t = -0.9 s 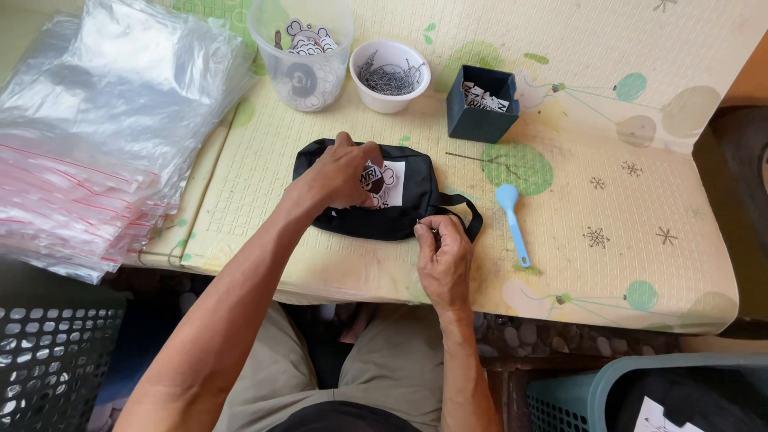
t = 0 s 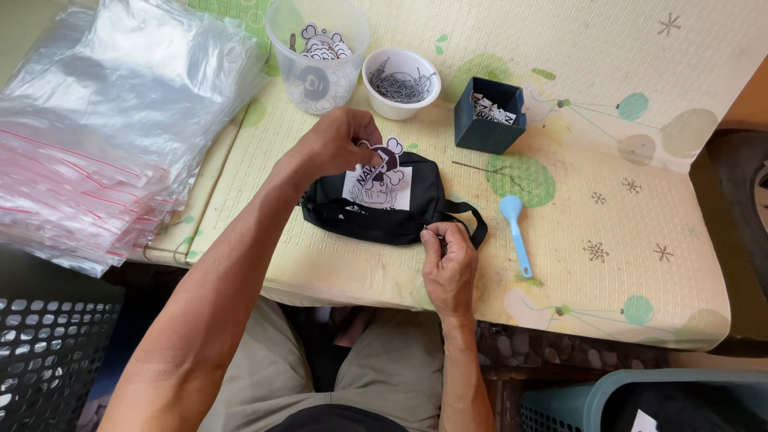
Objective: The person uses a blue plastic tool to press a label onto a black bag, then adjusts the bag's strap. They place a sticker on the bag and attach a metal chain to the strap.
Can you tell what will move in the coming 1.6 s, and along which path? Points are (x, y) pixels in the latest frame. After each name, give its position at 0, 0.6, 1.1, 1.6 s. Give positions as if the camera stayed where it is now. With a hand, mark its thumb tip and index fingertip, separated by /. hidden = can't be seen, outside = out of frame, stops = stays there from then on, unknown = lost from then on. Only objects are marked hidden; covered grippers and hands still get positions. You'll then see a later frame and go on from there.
skull-and-crossbones paper tag: (382, 160) (375, 130) (405, 211) (408, 219)
left hand: (379, 163)/(379, 144) (377, 120)/(361, 108) (419, 218)/(410, 200) (421, 219)/(411, 205)

